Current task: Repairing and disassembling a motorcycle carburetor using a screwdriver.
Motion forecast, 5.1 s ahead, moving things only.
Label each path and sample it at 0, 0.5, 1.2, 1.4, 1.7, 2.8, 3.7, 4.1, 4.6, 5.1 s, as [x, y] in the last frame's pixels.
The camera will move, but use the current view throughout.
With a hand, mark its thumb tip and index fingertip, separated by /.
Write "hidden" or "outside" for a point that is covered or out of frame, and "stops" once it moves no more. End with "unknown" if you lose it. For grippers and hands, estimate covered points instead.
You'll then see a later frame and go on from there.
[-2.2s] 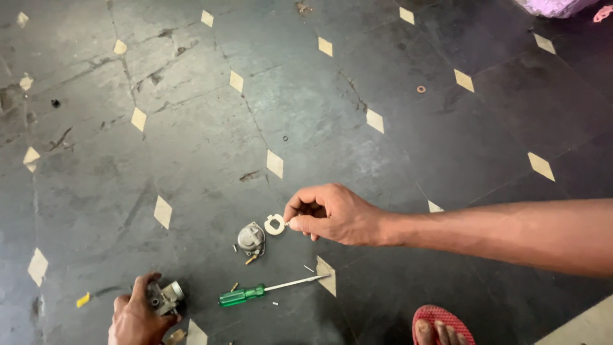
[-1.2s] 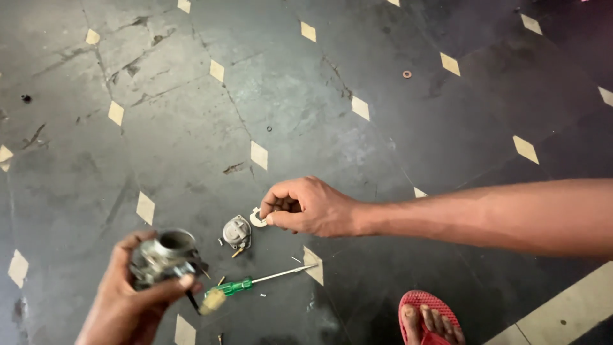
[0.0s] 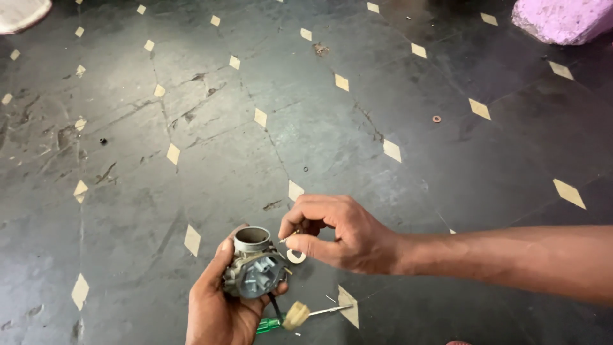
metal carburetor body with cable and yellow plug: [254, 265] [256, 275] [294, 298] [281, 292] [270, 293] [248, 271] [220, 248] [215, 248] [208, 242] [205, 247]
long brass adjusting screw: [288, 237] [285, 227] [279, 227] [275, 238] [274, 287] hidden [245, 249] [248, 251] [242, 238] [250, 242]
left hand: [217, 242]/[249, 231] [239, 269]/[240, 244] [308, 329]/[283, 263] [295, 325]/[253, 257] [283, 315]/[257, 253] [273, 291]/[231, 238] [257, 269]/[198, 221] [261, 262]/[177, 206] [254, 254]/[167, 210] [253, 254]/[152, 213]
right hand: [292, 244]/[290, 240] [286, 237]/[283, 231] [284, 229]/[277, 226] [282, 243]/[277, 241] [283, 290]/[277, 279] [282, 283]/[271, 269] [256, 253]/[251, 245] [254, 256]/[264, 244] [258, 245]/[250, 232] [254, 240]/[260, 250]

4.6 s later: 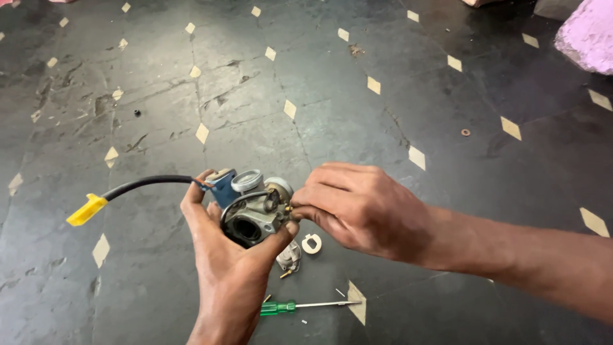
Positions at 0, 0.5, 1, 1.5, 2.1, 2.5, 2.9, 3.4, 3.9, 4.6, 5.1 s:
metal carburetor body with cable and yellow plug: [252, 210] [249, 214] [248, 211] [249, 207] [248, 206] [252, 211] [239, 203] [253, 207] [268, 224] [270, 229] [276, 233]
long brass adjusting screw: [288, 209] [289, 217] [287, 212] [287, 210] [288, 207] [285, 207] [283, 207] [288, 207] [299, 223] [308, 231] [317, 235]
left hand: [293, 227]/[217, 175] [291, 228]/[206, 175] [289, 225]/[202, 174] [292, 218]/[199, 163] [290, 218]/[201, 167] [295, 222]/[206, 164] [290, 210]/[190, 157] [290, 225]/[219, 173] [296, 241]/[246, 191] [301, 250]/[248, 194] [309, 257]/[252, 194]
right hand: [302, 217]/[297, 204] [293, 214]/[297, 226] [293, 226]/[293, 209] [292, 204]/[298, 219] [293, 219]/[295, 206] [298, 208]/[300, 220] [289, 215]/[290, 202] [296, 218]/[292, 197] [305, 231]/[301, 219] [309, 244]/[311, 225] [323, 242]/[320, 233]

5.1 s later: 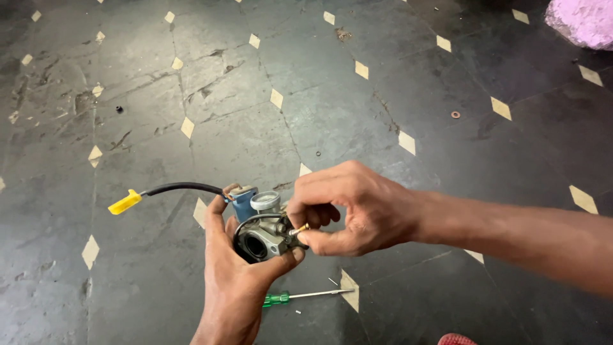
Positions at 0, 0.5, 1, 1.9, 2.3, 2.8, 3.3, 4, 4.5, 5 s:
metal carburetor body with cable and yellow plug: [262, 227] [262, 229] [263, 229] [260, 224] [261, 224] [262, 225] [261, 225] [266, 227] [262, 227] [231, 224]
long brass adjusting screw: [301, 229] [296, 237] [291, 235] [287, 235] [292, 233] [289, 236] [289, 238] [294, 241] [306, 215] [363, 256]
left hand: [296, 251]/[235, 188] [299, 249]/[235, 189] [302, 250]/[236, 190] [299, 248]/[235, 187] [300, 248]/[239, 187] [303, 249]/[238, 189] [304, 249]/[235, 187] [302, 252]/[244, 191] [298, 249]/[233, 191] [263, 242]/[201, 190]
right hand: [307, 236]/[304, 227] [303, 246]/[299, 239] [299, 236]/[291, 224] [299, 243]/[293, 229] [305, 244]/[301, 228] [300, 243]/[294, 228] [301, 243]/[294, 230] [305, 249]/[302, 233] [311, 222]/[312, 216] [369, 249]/[360, 246]

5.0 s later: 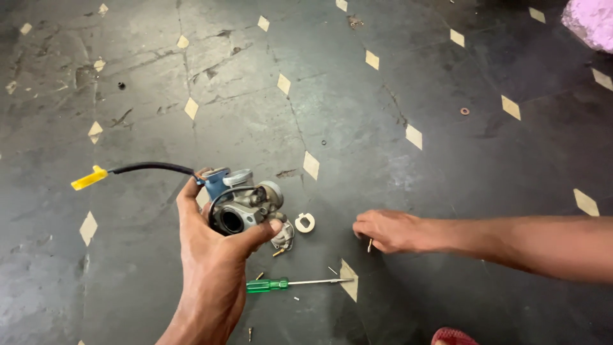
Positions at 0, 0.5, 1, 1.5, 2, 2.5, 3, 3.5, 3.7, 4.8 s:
metal carburetor body with cable and yellow plug: [241, 204] [212, 196] [192, 206] [214, 254] [222, 275] [225, 294] hidden hidden hidden hidden
short metal adjusting screw: [250, 334] [250, 334] [272, 308] [291, 285] [288, 270] [284, 250] [278, 218] [268, 217] [266, 218] [266, 222]
left hand: [274, 224]/[211, 169] [247, 218]/[178, 159] [227, 229]/[159, 170] [234, 271]/[194, 232] [232, 294]/[205, 250] [253, 247]/[251, 214] [257, 225]/[259, 213] [263, 224]/[270, 217] [264, 223]/[272, 215] [271, 228]/[275, 213]
right hand: [372, 241]/[364, 237] [284, 322]/[282, 316] outside [301, 298]/[301, 298] [302, 272]/[294, 275] [282, 231]/[291, 224] [293, 212]/[303, 204] [293, 208]/[302, 200] [292, 208]/[301, 201] [291, 230]/[285, 220]

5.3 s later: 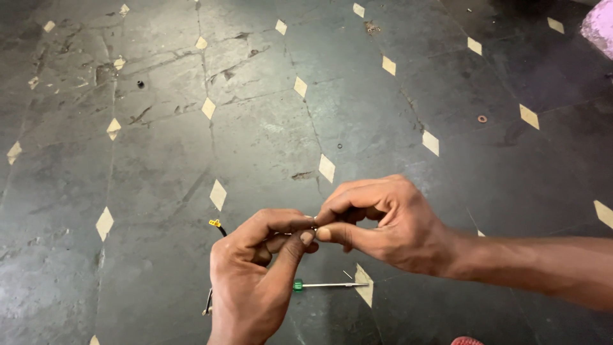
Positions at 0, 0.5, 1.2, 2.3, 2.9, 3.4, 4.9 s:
metal carburetor body with cable and yellow plug: hidden hidden hidden hidden hidden [234, 280] [291, 263]
short metal adjusting screw: [315, 230] [316, 219] [320, 217] [317, 222] [317, 210] [322, 214] [315, 271]
small coil spring: [312, 229] [307, 221] hidden [307, 224] [314, 210] [315, 213] [310, 272]
left hand: [306, 235]/[309, 223] [303, 229]/[298, 213] [285, 217]/[290, 203] [295, 217]/[292, 207] [304, 213]/[303, 196] [224, 302]/[244, 250] [314, 278]/[299, 223]
right hand: [324, 236]/[317, 228] [326, 226]/[318, 220] [332, 225]/[325, 218] [329, 234]/[329, 227] [332, 215]/[323, 209] [335, 213]/[325, 211] [329, 270]/[320, 268]

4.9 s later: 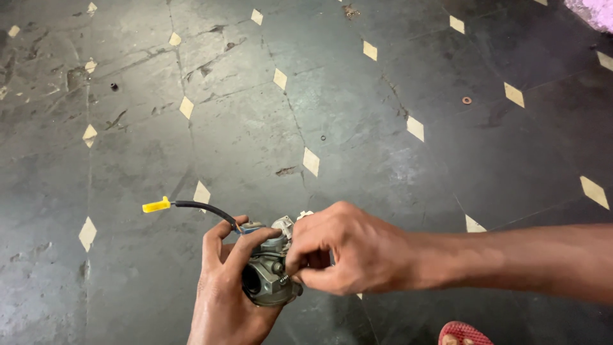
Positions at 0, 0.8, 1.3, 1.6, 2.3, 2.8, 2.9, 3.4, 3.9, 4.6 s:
metal carburetor body with cable and yellow plug: [268, 268] [254, 250] [253, 243] [252, 244] [255, 247] [257, 247] [257, 246] [254, 247] [252, 249] [259, 246]
short metal adjusting screw: [288, 278] [280, 258] [275, 244] [273, 249] [275, 254] [278, 252] [277, 246] [284, 243] [277, 248] [284, 248]
small coil spring: [284, 280] hidden hidden hidden hidden hidden hidden [279, 247] hidden hidden
left hand: [293, 282]/[274, 227] [285, 257]/[254, 205] [279, 253]/[251, 198] [283, 255]/[251, 205] [285, 256]/[252, 209] [286, 256]/[253, 209] [290, 256]/[253, 209] [293, 261]/[248, 209] [292, 264]/[246, 210] [296, 257]/[253, 206]
right hand: [303, 276]/[294, 275] [279, 269]/[276, 256] [279, 260]/[281, 241] [284, 267]/[279, 250] [288, 267]/[281, 249] [291, 255]/[289, 244] [293, 251]/[289, 241] [299, 247]/[294, 235] [293, 260]/[282, 245] [297, 262]/[290, 245]

